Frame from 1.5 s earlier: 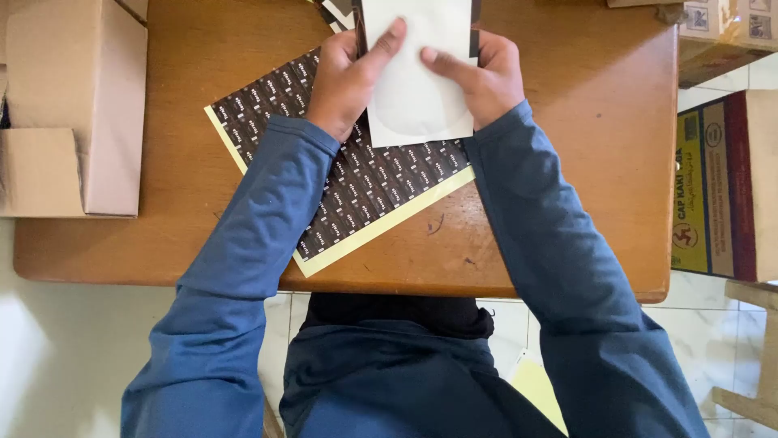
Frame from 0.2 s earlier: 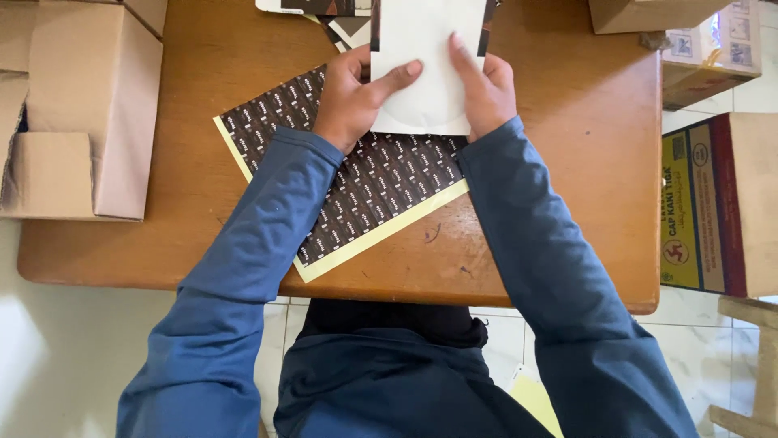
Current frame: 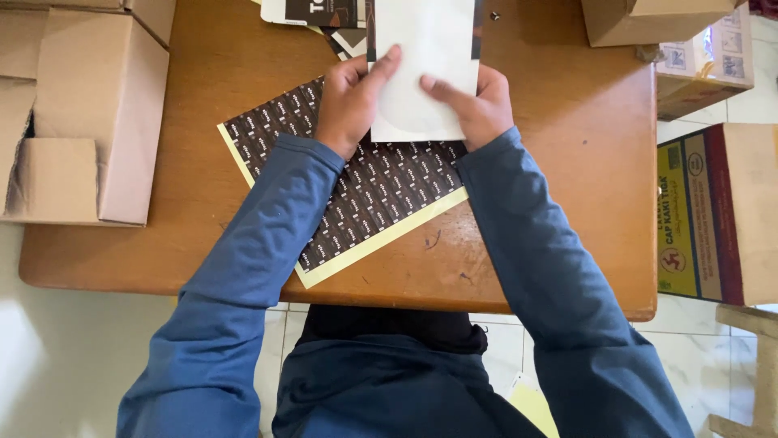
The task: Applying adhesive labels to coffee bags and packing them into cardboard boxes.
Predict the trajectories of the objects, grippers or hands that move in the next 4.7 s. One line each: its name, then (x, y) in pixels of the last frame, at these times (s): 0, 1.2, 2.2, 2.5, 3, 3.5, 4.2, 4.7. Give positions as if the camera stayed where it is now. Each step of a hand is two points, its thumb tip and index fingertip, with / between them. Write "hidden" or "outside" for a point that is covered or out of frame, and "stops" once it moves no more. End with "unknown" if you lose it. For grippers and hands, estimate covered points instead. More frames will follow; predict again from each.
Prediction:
white coffee pouch with dark label: (423, 55) (422, 48) (425, 44) (428, 43) (422, 44) (417, 53) (413, 68) (417, 83)
left hand: (397, 52)/(382, 91) (417, 80)/(412, 61) (412, 64)/(408, 52) (422, 86)/(411, 59) (427, 92)/(410, 70) (418, 78)/(405, 53) (411, 79)/(396, 54) (411, 74)/(406, 64)
right hand: (424, 82)/(427, 75) (440, 62)/(430, 66) (429, 79)/(426, 66) (437, 66)/(429, 70) (438, 69)/(433, 64) (451, 59)/(443, 61) (434, 76)/(434, 69) (430, 79)/(430, 73)

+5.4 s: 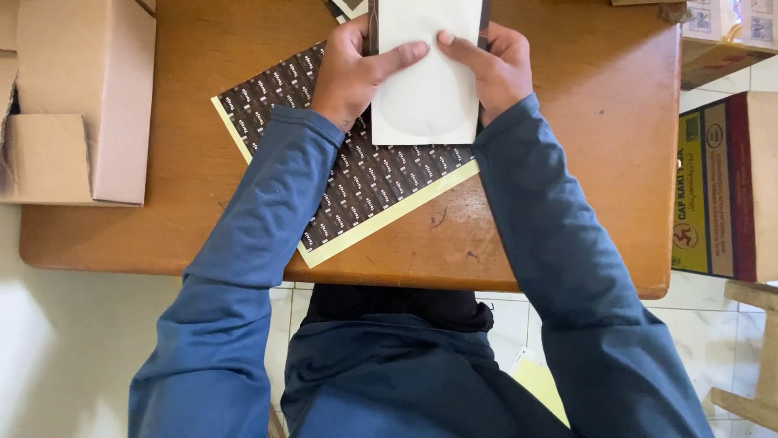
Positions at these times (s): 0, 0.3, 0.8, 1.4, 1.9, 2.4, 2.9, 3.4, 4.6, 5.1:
white coffee pouch with dark label: (427, 58) (424, 69) (424, 74) (419, 89) (421, 98) stops
left hand: (422, 47)/(412, 27) (415, 37)/(408, 25) (423, 52)/(412, 27) (420, 51)/(406, 16) (415, 28)/(417, 23) (421, 34)/(421, 29) (422, 36)/(419, 34) (422, 32)/(422, 22) (432, 16)/(415, 18) (425, 19)/(412, 15)
right hand: (439, 39)/(446, 48) (429, 53)/(437, 44) (433, 42)/(443, 55) (434, 35)/(455, 71) (438, 31)/(437, 48) (435, 41)/(436, 37) (437, 40)/(441, 44) (441, 34)/(444, 35) (445, 25)/(449, 20) (445, 29)/(449, 31)

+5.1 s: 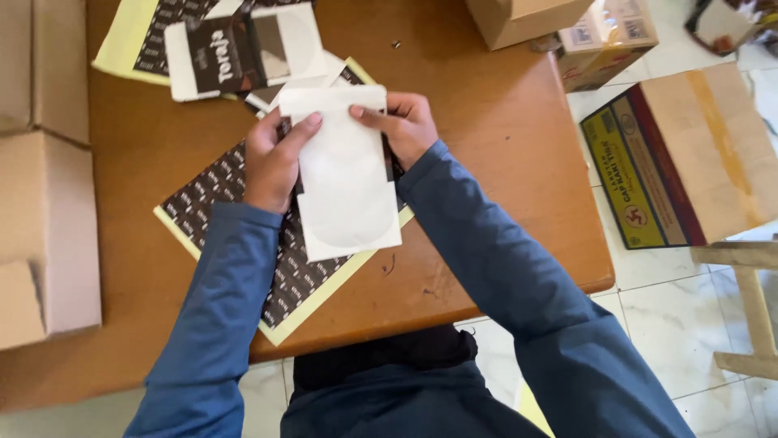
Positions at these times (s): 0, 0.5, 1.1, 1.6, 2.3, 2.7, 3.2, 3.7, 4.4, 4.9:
white coffee pouch with dark label: (343, 172) (344, 175) (347, 165) (335, 166) (326, 185) (324, 193) (329, 191) (329, 193) (326, 184) (327, 185)
left hand: (323, 111)/(314, 107) (321, 117)/(318, 108) (305, 108)/(316, 127) (293, 104)/(307, 109) (307, 115)/(274, 160) (306, 123)/(317, 130) (314, 140)/(321, 158) (327, 138)/(321, 146) (317, 133)/(319, 147) (319, 133)/(324, 133)
right hand: (347, 110)/(352, 110) (346, 116)/(358, 124) (361, 101)/(366, 113) (357, 96)/(383, 128) (346, 117)/(349, 120) (346, 126)/(351, 125) (350, 132)/(348, 116) (333, 116)/(332, 118) (332, 120)/(331, 122) (329, 126)/(327, 121)

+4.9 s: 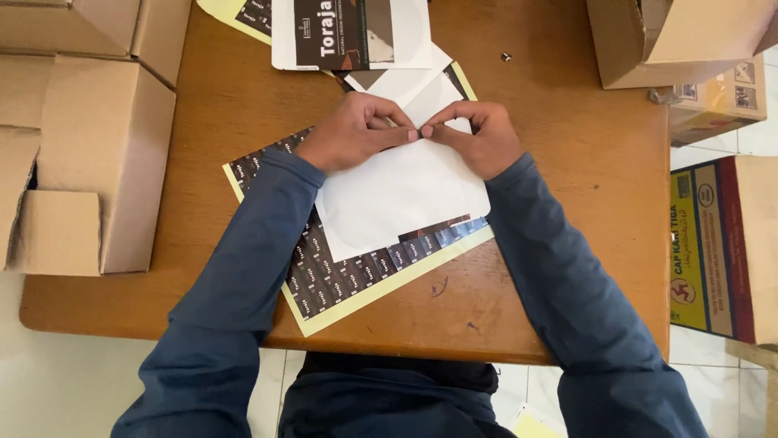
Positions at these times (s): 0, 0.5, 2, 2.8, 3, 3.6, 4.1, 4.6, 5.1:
white coffee pouch with dark label: (402, 190) (407, 184) (386, 183) (397, 175) (394, 171) (399, 165) (401, 75) (414, 87) (418, 93)
left hand: (412, 136)/(415, 136) (401, 133)/(401, 134) (377, 133)/(387, 122) (378, 137)/(385, 116) (385, 109)/(383, 89) (399, 112)/(405, 112) (344, 63)/(341, 47) (378, 85)/(369, 59) (381, 106)/(366, 63)
right hand: (423, 131)/(423, 125) (438, 120)/(437, 116) (430, 132)/(431, 134) (430, 131)/(430, 126) (430, 127)/(432, 131) (442, 112)/(445, 125) (493, 73)/(455, 100) (469, 88)/(464, 87) (476, 83)/(462, 73)

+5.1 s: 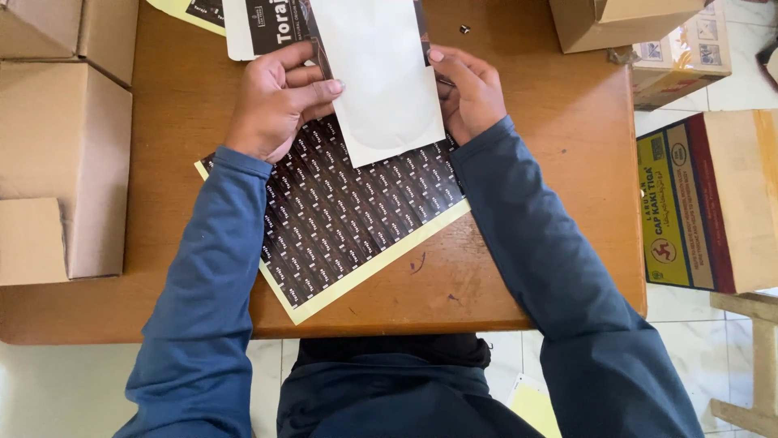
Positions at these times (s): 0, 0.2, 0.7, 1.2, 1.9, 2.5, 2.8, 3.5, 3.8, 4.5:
white coffee pouch with dark label: (378, 71) (379, 71) (381, 80) (382, 101) (382, 117) (383, 124) (384, 126) (382, 121) (378, 119) (376, 109)
left hand: (340, 87)/(323, 45) (339, 88)/(321, 50) (346, 105)/(343, 72) (351, 92)/(354, 85) (357, 98)/(356, 72) (361, 105)/(359, 76) (360, 106)/(361, 77) (357, 103)/(358, 75) (354, 99)/(353, 70) (349, 92)/(347, 65)
right hand: (434, 56)/(421, 47) (427, 62)/(423, 55) (427, 62)/(423, 59) (430, 62)/(424, 59) (422, 64)/(423, 67) (427, 58)/(418, 63) (420, 63)/(422, 77) (422, 61)/(414, 79) (416, 64)/(422, 94) (416, 77)/(415, 80)

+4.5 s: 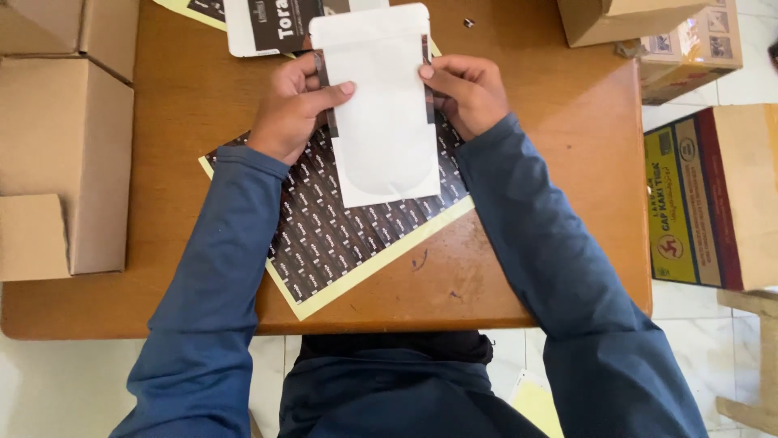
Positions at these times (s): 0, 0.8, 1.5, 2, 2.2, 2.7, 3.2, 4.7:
white coffee pouch with dark label: (379, 105) (376, 105) (366, 94) (369, 87) (359, 82) (374, 66) (394, 44) (389, 53)
left hand: (352, 88)/(350, 60) (349, 80)/(346, 51) (339, 68)/(334, 45) (313, 44)/(325, 35) (302, 38)/(312, 26) (332, 68)/(342, 36) (355, 69)/(363, 49) (377, 87)/(368, 65)
right hand: (420, 72)/(419, 75) (413, 75)/(419, 81) (408, 76)/(409, 95) (403, 82)/(413, 95) (405, 89)/(408, 97) (422, 61)/(425, 73) (439, 50)/(427, 59) (437, 54)/(422, 67)

